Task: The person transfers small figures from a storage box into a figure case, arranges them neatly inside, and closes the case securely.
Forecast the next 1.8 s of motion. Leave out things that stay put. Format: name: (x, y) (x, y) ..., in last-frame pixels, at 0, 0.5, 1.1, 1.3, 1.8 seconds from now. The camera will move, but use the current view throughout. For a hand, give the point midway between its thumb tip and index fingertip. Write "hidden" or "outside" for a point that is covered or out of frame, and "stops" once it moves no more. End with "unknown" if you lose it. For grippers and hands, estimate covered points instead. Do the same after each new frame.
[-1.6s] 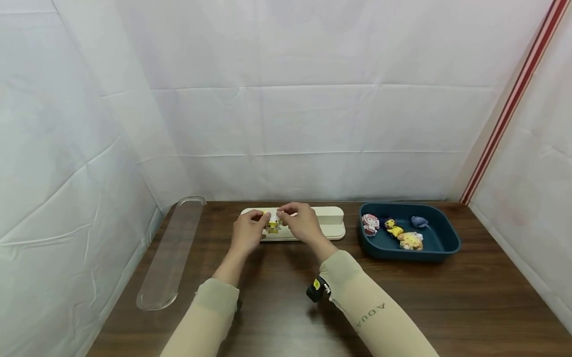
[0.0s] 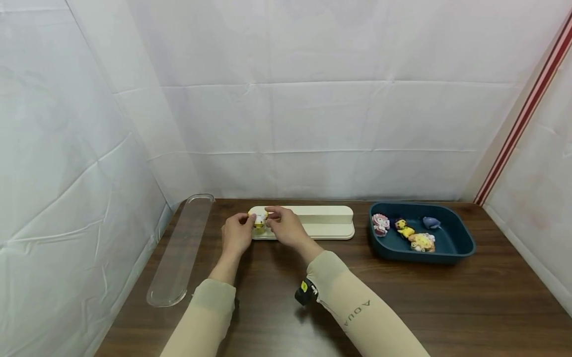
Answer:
left hand: (249, 213) (249, 212) (250, 209) (254, 207) (276, 202)
right hand: (262, 212) (262, 213) (266, 214) (269, 214) (287, 211)

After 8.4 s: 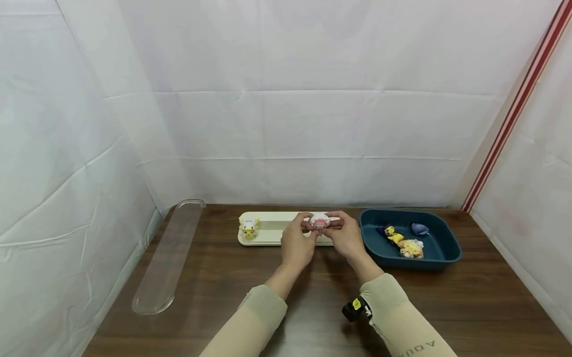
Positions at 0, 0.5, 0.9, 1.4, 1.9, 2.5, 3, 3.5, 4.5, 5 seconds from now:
pink and white figure: (319, 223) (306, 226) (296, 228) (284, 228) (276, 229) stops
left hand: (310, 220) (296, 224) (285, 227) (274, 229) (266, 231) (265, 232) (265, 232) (264, 233) (279, 230) (300, 227)
right hand: (316, 220) (304, 223) (295, 227) (285, 226) (276, 226) (274, 227) (274, 227) (274, 228) (288, 228) (303, 229)

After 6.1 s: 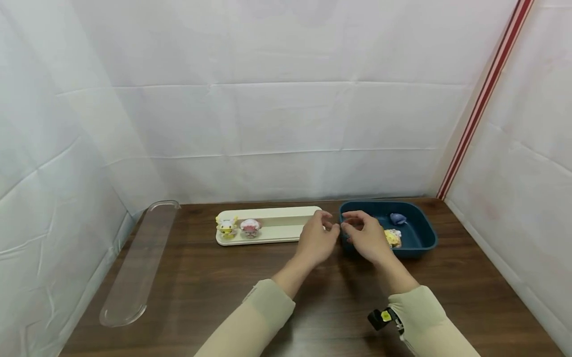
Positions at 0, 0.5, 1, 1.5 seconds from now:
left hand: (328, 217) (353, 222) (366, 225) (375, 234)
right hand: (334, 217) (360, 215) (379, 217) (383, 224)

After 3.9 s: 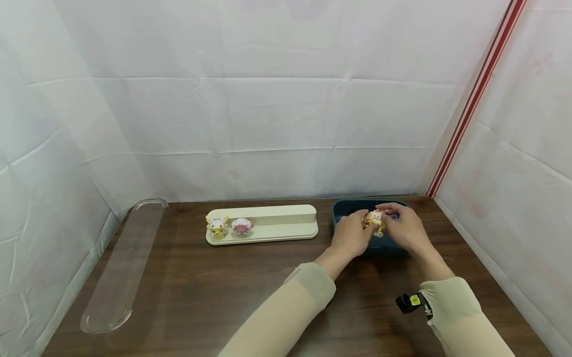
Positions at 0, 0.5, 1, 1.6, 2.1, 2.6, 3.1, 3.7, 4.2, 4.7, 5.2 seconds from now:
orange-haired figure with small white hat: (374, 221) (369, 218) (355, 213) (337, 213) (317, 215) (299, 218) (285, 223) (272, 222) (269, 224) stops
left hand: (364, 215) (359, 212) (345, 212) (327, 213) (308, 215) (291, 217) (275, 225) (265, 227) stops
right hand: (370, 209) (364, 206) (353, 205) (336, 205) (317, 207) (299, 210) (284, 213) (272, 215) (268, 215) (268, 216) (276, 217)

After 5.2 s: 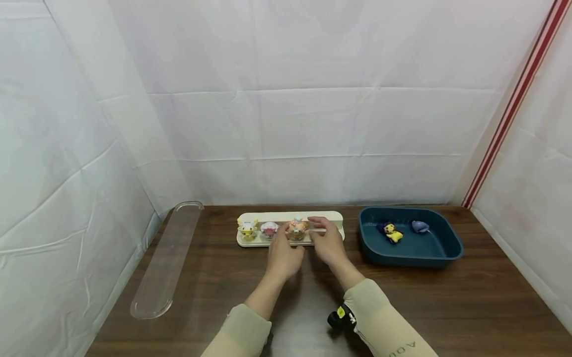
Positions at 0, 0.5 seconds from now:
left hand: (290, 232) (310, 228)

